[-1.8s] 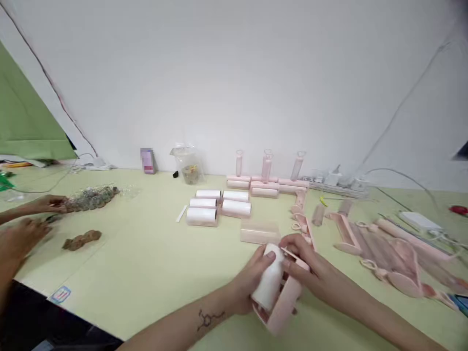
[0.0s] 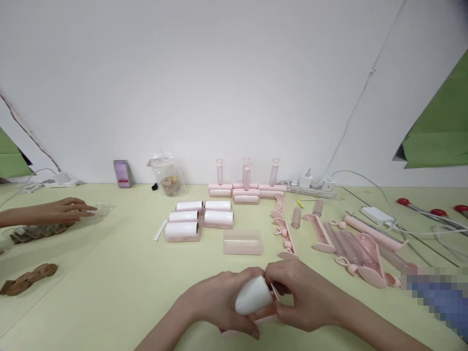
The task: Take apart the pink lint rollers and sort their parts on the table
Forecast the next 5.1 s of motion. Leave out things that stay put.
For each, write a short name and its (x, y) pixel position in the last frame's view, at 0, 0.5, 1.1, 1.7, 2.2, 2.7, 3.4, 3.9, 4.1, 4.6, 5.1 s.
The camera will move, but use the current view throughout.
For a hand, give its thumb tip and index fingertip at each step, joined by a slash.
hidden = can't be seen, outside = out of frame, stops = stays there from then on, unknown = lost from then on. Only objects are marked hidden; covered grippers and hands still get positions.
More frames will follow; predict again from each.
white lint roll: (253, 295) (245, 279) (254, 250) (246, 247) (245, 254) (247, 259) (248, 259) (249, 260) (249, 260) (250, 262) (249, 265)
pink roller frame: (266, 310) (261, 281) (264, 239) (245, 233) (245, 243) (248, 247) (248, 248) (249, 248) (249, 248) (248, 252) (249, 254)
translucent pink roller cover: (243, 242) (243, 242) (233, 245) (247, 256) (245, 258) (247, 263) (248, 264) (249, 265) (248, 265) (250, 267) (249, 272)
translucent handle tube: (296, 217) (296, 217) (296, 217) (296, 217) (296, 217) (296, 217) (298, 219) (274, 216) (251, 240) (243, 246) (250, 239)
pink heart-loop cap: (279, 230) (279, 230) (279, 230) (279, 230) (279, 230) (279, 230) (279, 230) (279, 230) (279, 230) (279, 230) (274, 244)
pink roller frame: (287, 239) (287, 239) hidden hidden hidden (293, 248) (299, 244) stops
left hand: (259, 340)/(269, 287) (254, 306)/(260, 277) (237, 253)/(221, 222) (235, 261)/(233, 235) (233, 261)/(231, 236) (234, 264)/(232, 238) (234, 264)/(232, 238) (235, 266)/(232, 238) (235, 266)/(232, 239) (238, 273)/(230, 252) (233, 282)/(230, 243)
right hand: (282, 305)/(282, 303) (275, 295)/(280, 290) (268, 244)/(261, 227) (251, 234)/(238, 229) (251, 239)/(245, 232) (286, 237)/(295, 246) (295, 211)/(296, 210) (279, 217)/(273, 210) (268, 234)/(255, 232) (251, 237)/(256, 242) (286, 242)/(279, 245)

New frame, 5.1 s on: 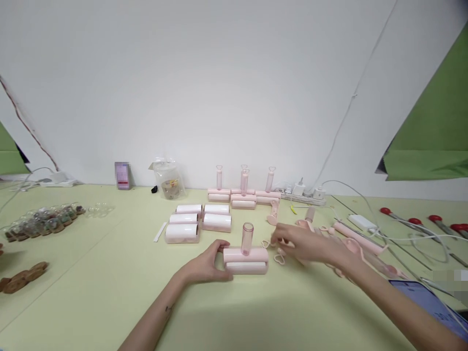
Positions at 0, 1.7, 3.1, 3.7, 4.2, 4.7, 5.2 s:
white lint roll: (246, 266) (249, 269) (253, 271) (232, 221) (217, 203) stops
pink roller frame: (246, 255) (255, 259) (255, 261) (234, 210) (217, 199) stops
translucent pink roller cover: (246, 271) (249, 274) (253, 273) (232, 226) (217, 206) stops
translucent handle tube: (247, 239) (248, 236) (250, 240) (240, 190) (216, 187) stops
pink heart-loop cap: (269, 244) (248, 219) (251, 224) (246, 171) (217, 174) stops
white lint roll: (181, 231) (181, 231) (181, 231) (181, 231) (182, 233) (187, 239) (251, 262)
translucent pink roller cover: (182, 240) (182, 240) (182, 240) (182, 240) (183, 242) (190, 246) (250, 264)
left hand: (230, 281)/(228, 245) (257, 243)/(257, 240) (258, 228)/(254, 235) (202, 203)/(202, 200) (179, 236)/(172, 222) (182, 252)/(176, 241) (254, 233)/(240, 245)
right hand: (280, 243)/(273, 246) (238, 226)/(243, 229) (234, 234)/(228, 238) (246, 173)/(239, 180) (212, 174)/(211, 172) (231, 252)/(226, 241) (260, 239)/(239, 246)

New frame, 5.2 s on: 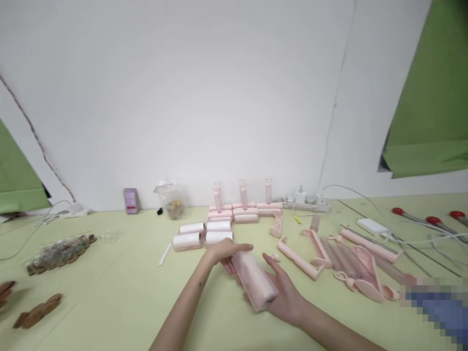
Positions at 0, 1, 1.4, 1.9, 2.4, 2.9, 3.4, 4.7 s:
white lint roll: (255, 279) (269, 272) (271, 282) (263, 288) (263, 294) (264, 299) (265, 302) (234, 276)
translucent pink roller cover: (252, 282) (223, 259) (230, 264) (227, 260) stops
round pink end cap: hidden (255, 261) (259, 273) (246, 279) (239, 269) (240, 271) (243, 270) (223, 260)
round pink end cap: hidden (269, 274) (278, 291) (268, 302) (272, 318) (274, 326) (274, 331) (243, 302)
left hand: (255, 248)/(243, 261) (208, 245)/(212, 245) (224, 269)/(223, 250) (241, 285)/(248, 274) (239, 278)/(244, 261) (245, 282)/(245, 259) (247, 285)/(250, 264) (225, 272)/(230, 252)
right hand: (262, 254)/(243, 263) (266, 258)/(253, 256) (269, 268)/(250, 260) (255, 272)/(244, 276) (252, 279)/(249, 300) (256, 282)/(251, 311) (257, 283)/(251, 311) (251, 269)/(234, 277)

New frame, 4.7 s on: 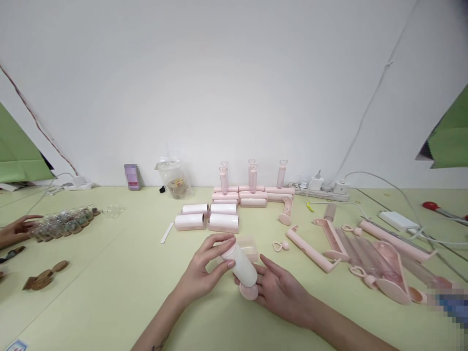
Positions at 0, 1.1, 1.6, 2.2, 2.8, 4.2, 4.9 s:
white lint roll: (240, 264) (254, 294) (259, 286) (246, 275) (276, 279) (253, 298) (269, 260)
translucent pink roller cover: (247, 248) (247, 248) (247, 248) (247, 248) (247, 248) (247, 248) (244, 262)
pink roller frame: (310, 251) (310, 251) (310, 251) (316, 237) (297, 287) (266, 311) (273, 247)
round pink end cap: (229, 248) hidden (260, 249) (239, 244) (267, 242) hidden hidden
round pink end cap: (249, 291) (254, 286) (256, 316) (252, 309) (286, 318) hidden hidden
left hand: (231, 260)/(238, 240) (256, 310)/(266, 287) (249, 248)/(265, 253) (242, 248)/(240, 242) (273, 252)/(264, 238) (255, 335)/(266, 273) (239, 277)/(232, 242)
right hand: (259, 257)/(239, 264) (267, 289)/(239, 266) (265, 319)/(259, 233) (296, 226)/(293, 215) (285, 244)/(275, 237) (283, 311)/(278, 289) (282, 257)/(269, 239)

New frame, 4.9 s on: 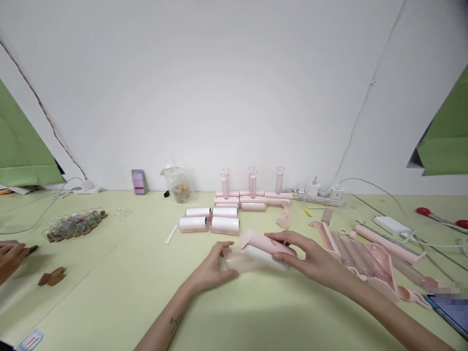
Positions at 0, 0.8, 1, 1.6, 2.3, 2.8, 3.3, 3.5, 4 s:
white lint roll: (265, 256) (269, 289) (268, 288) (267, 288) (269, 288) (271, 290) (269, 289) (268, 292) (269, 295)
translucent pink roller cover: (243, 260) (268, 295) (267, 294) (267, 294) (268, 295) (270, 297) (269, 296) (268, 299) (268, 301)
pink roller frame: (268, 244) (268, 276) (267, 276) (266, 275) (268, 275) (269, 276) (268, 276) (267, 278) (273, 285)
translucent handle tube: (326, 216) (326, 216) (326, 216) (326, 215) (290, 237) (269, 262) (266, 257) (267, 261) (268, 255)
pink heart-loop cap: hidden hidden (277, 245) (341, 212) (319, 232) (285, 245) (282, 240) (298, 217) (267, 238)
left hand: (238, 274)/(232, 243) (254, 302)/(250, 269) (253, 301)/(249, 270) (250, 299)/(249, 271) (252, 301)/(249, 270) (254, 301)/(250, 269) (254, 307)/(248, 272) (259, 292)/(242, 233) (279, 267)/(281, 265)
right hand: (276, 254)/(266, 238) (273, 258)/(262, 251) (275, 248)/(275, 248) (332, 210)/(335, 215) (304, 236)/(302, 237) (273, 254)/(275, 253) (267, 247)/(263, 235) (299, 210)/(285, 216) (265, 235)/(271, 245)

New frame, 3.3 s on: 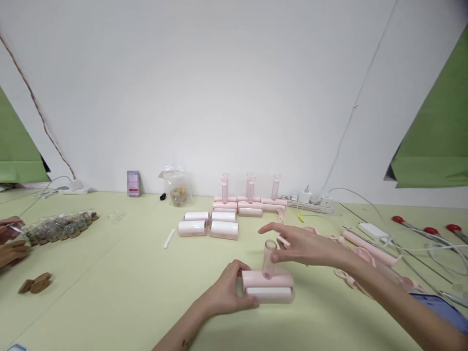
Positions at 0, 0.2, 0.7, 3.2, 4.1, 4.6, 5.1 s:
white lint roll: (268, 292) (268, 294) (272, 295) (273, 225) (281, 212) (277, 213) (277, 213)
translucent pink roller cover: (269, 298) (268, 300) (271, 301) (270, 231) (280, 215) stops
pink roller frame: (268, 279) (267, 280) (276, 285) (277, 216) (282, 207) (277, 208) (277, 208)
translucent handle tube: (269, 258) (269, 263) (271, 256) (288, 198) (292, 199) (279, 194) (279, 194)
pink heart-loop cap: (284, 242) (300, 220) (272, 239) (299, 180) (301, 192) (281, 182) (281, 182)
pink roller frame: (281, 216) (281, 216) (281, 216) hidden (287, 223) (291, 223) (291, 223)
left hand: (256, 308)/(249, 275) (262, 293)/(243, 236) (280, 268)/(282, 266) (206, 304)/(225, 288) unknown
right hand: (270, 248)/(266, 238) (301, 213)/(286, 219) (271, 236)/(275, 246) (295, 180)/(288, 185) (298, 187)/(296, 185) (277, 184)/(279, 178) (225, 240)/(220, 227)

